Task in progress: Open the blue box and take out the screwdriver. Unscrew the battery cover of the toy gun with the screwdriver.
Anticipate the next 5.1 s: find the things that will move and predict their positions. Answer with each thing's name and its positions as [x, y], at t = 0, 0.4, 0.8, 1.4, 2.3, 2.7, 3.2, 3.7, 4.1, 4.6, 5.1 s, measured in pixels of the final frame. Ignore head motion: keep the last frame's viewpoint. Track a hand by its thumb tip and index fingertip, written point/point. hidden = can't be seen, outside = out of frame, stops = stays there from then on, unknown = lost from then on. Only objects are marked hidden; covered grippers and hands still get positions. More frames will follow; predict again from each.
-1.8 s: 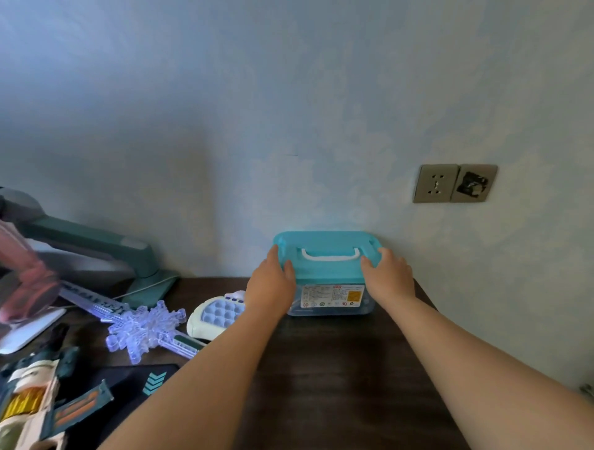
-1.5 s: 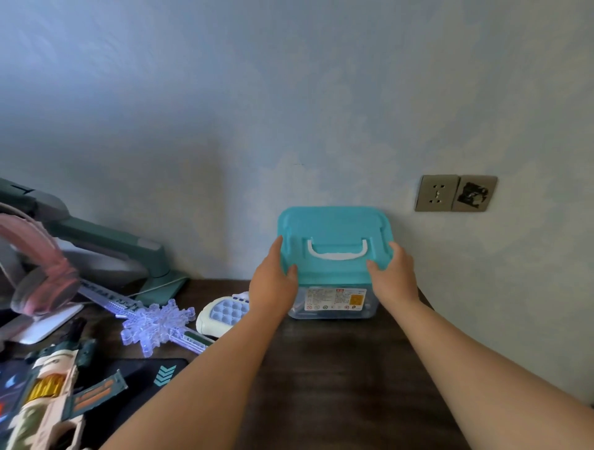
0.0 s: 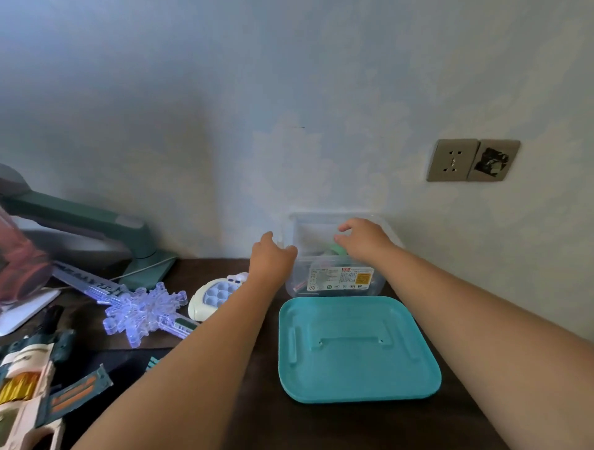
green-capped capsule container: [338, 251] [337, 246] [335, 239] [368, 358] stops
small black screwdriver: hidden hidden hidden [336, 274] [333, 241] [352, 286] [367, 310] [346, 262] [347, 244] [264, 288] outside
toy gun: [20, 399] [20, 399] [20, 399] [20, 399] [20, 399] [20, 399] [20, 399] [20, 399] [20, 399] [20, 399] [51, 398]
left hand: [288, 246]/[271, 231] [288, 260]/[276, 235] [293, 274]/[280, 246] [287, 271]/[274, 238] [284, 244]/[275, 236] [311, 314]/[298, 293] [332, 395]/[306, 341] [329, 383]/[306, 334] [330, 389]/[307, 355] [215, 373]/[223, 336] outside
right hand: [336, 234]/[342, 236] [319, 254]/[350, 235] [328, 237]/[323, 225] [341, 269]/[337, 273] [342, 235]/[332, 240] [368, 289]/[353, 286] [382, 312]/[369, 312] [357, 263]/[349, 264] [358, 254]/[351, 250] [257, 296]/[257, 288] outside

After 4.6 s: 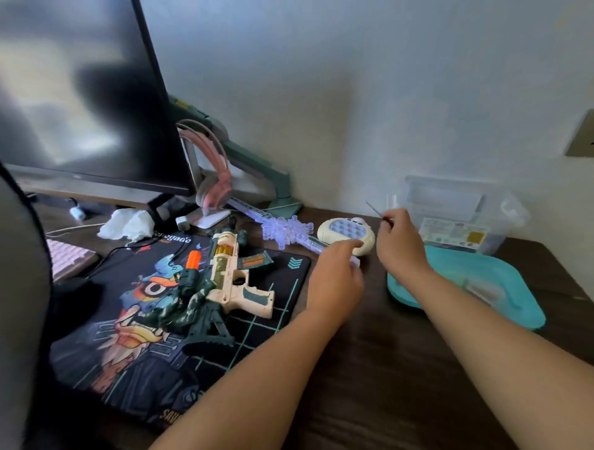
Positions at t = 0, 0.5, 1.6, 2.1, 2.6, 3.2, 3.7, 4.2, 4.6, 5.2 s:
small black screwdriver: [383, 217] [247, 286] hidden [378, 261] [365, 268] [365, 262] [359, 267] [362, 268] [356, 264] [360, 269]
toy gun: [219, 276] [225, 272] [355, 206] [331, 223] [310, 207] [309, 205] [312, 204] [318, 206] [315, 208] [310, 206]
beige and green battery cover: [256, 298] hidden [381, 238] [363, 255] [329, 253] [327, 254] [328, 256] [333, 257] [331, 259] [326, 257]
left hand: [344, 263]/[350, 243] [214, 255]/[216, 237] [386, 240]/[378, 278] [364, 234]/[367, 228] [327, 224]/[334, 216] [323, 224]/[327, 217] [325, 225]/[329, 220] [333, 226]/[337, 222] [332, 227]/[334, 223] [326, 227]/[326, 221]
right hand: [378, 221]/[376, 218] [234, 314]/[252, 296] [369, 240]/[384, 226] [356, 252]/[365, 253] [355, 266]/[359, 261] [358, 261]/[354, 256] [350, 268]/[347, 262] [353, 263]/[350, 257] [351, 259]/[349, 259] [352, 263]/[353, 251]

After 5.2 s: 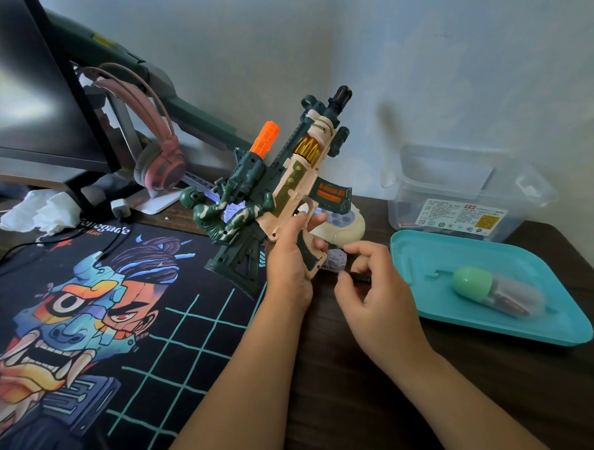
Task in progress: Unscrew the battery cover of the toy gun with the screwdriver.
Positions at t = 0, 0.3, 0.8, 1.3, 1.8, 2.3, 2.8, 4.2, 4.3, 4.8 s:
right hand: [341, 266]/[343, 249] [345, 263]/[342, 245] [352, 259]/[346, 240] [342, 272]/[343, 246] [342, 265]/[340, 247] [347, 265]/[343, 241] [341, 268]/[339, 248] stops

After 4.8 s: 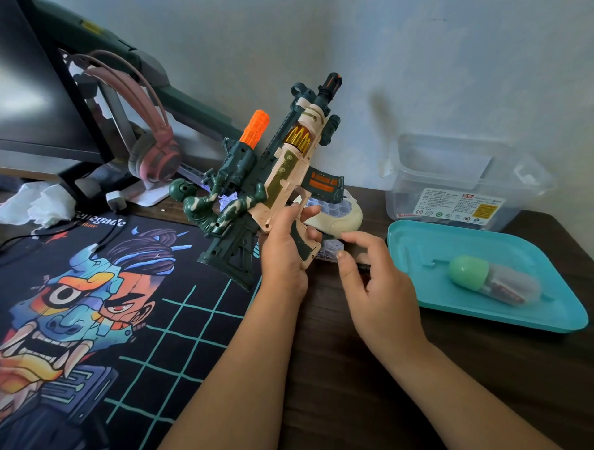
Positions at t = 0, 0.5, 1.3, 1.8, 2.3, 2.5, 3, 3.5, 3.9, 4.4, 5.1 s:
small black screwdriver: [351, 264] [346, 268] [360, 265] [369, 263] [352, 253] [349, 255] [347, 258] [346, 257] [340, 260] [342, 262] [353, 264]
toy gun: [280, 173] [280, 173] [268, 170] [270, 168] [271, 170] [273, 170] [273, 170] [276, 169] [273, 170] [275, 171] [253, 158]
beige and green battery cover: [302, 242] [301, 242] [292, 239] [294, 239] [294, 239] [295, 239] [296, 239] [298, 241] [296, 240] [297, 240] [268, 235]
left hand: [299, 206]/[297, 197] [298, 206]/[298, 198] [289, 203]/[288, 196] [290, 202]/[291, 195] [292, 202]/[292, 196] [293, 202]/[294, 197] [293, 203]/[294, 196] [296, 203]/[295, 196] [293, 204]/[293, 196] [295, 204]/[293, 196] [275, 197]/[283, 205]
right hand: [337, 258]/[342, 233] [333, 267]/[334, 238] [280, 373]/[291, 329] [346, 253]/[355, 251] [347, 251]/[343, 243] [345, 254]/[339, 244] [340, 258]/[335, 248] [337, 256]/[335, 246] [340, 252]/[330, 241] [337, 258]/[334, 233] [344, 258]/[338, 241]

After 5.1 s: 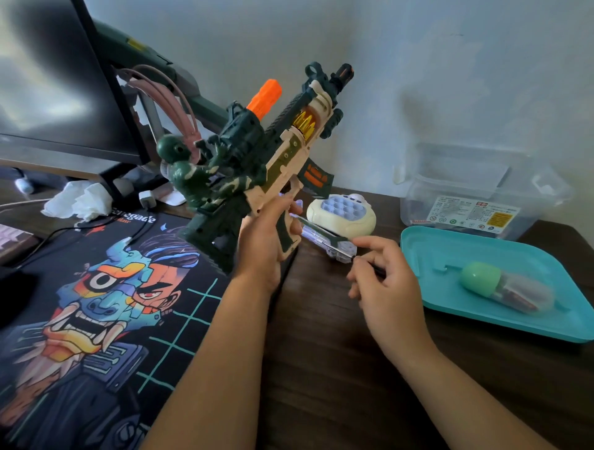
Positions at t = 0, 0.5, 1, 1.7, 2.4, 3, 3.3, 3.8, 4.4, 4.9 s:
small black screwdriver: [364, 264] [322, 290] [317, 292] [311, 297] [277, 304] [265, 290] [278, 283] [308, 276] hidden hidden
toy gun: [274, 162] [259, 235] [216, 217] [222, 202] [234, 200] [245, 202] [220, 199] [209, 200] [294, 190] [305, 199]
beige and green battery cover: [285, 234] [234, 272] [177, 315] [211, 293] [208, 310] [212, 311] [194, 303] [190, 297] [304, 281] [325, 275]
left hand: [293, 199]/[299, 206] [258, 259]/[258, 241] [228, 243]/[227, 264] [237, 227]/[246, 236] [250, 237]/[253, 252] [256, 237]/[260, 258] [237, 231]/[241, 245] [228, 229]/[233, 234] [306, 209]/[328, 215] [313, 221]/[336, 219]
right hand: [355, 258]/[350, 241] [319, 286]/[309, 280] [314, 292]/[303, 286] [300, 291]/[294, 292] [254, 292]/[248, 307] [253, 300]/[250, 314] [264, 301]/[266, 308] [308, 288]/[297, 284] [328, 270]/[321, 313] [325, 259]/[323, 309]

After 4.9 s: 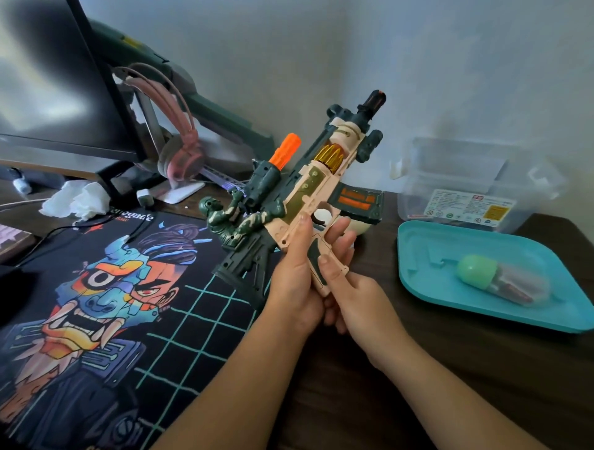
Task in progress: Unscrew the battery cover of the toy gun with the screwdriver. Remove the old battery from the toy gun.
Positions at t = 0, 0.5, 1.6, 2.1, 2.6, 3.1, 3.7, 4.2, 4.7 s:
toy gun: [302, 193] [290, 200] [285, 201] [279, 201] [276, 197] [266, 200] [277, 192] [288, 179] [314, 189]
beige and green battery cover: [319, 263] [321, 275] [342, 353] [342, 353] [342, 353] [342, 353] [342, 353] hidden hidden
yellow and orange battery: hidden [307, 244] [304, 251] [297, 252] [295, 250] [286, 249] [315, 283] [312, 293] [326, 290]
yellow and orange battery: hidden hidden hidden hidden hidden [290, 238] hidden hidden [338, 284]
left hand: [310, 215]/[334, 213] [304, 218]/[326, 217] [307, 218]/[316, 218] [303, 217]/[309, 220] [297, 211]/[302, 217] [285, 212]/[293, 215] [309, 206]/[315, 226] [315, 207]/[322, 203] [326, 212]/[339, 218]
right hand: [322, 252]/[321, 301] [325, 262]/[315, 293] [313, 277]/[311, 274] [308, 269]/[310, 276] [301, 267]/[301, 259] [302, 249]/[304, 242] [314, 258]/[292, 251] [316, 263]/[299, 258] [315, 256]/[304, 251]

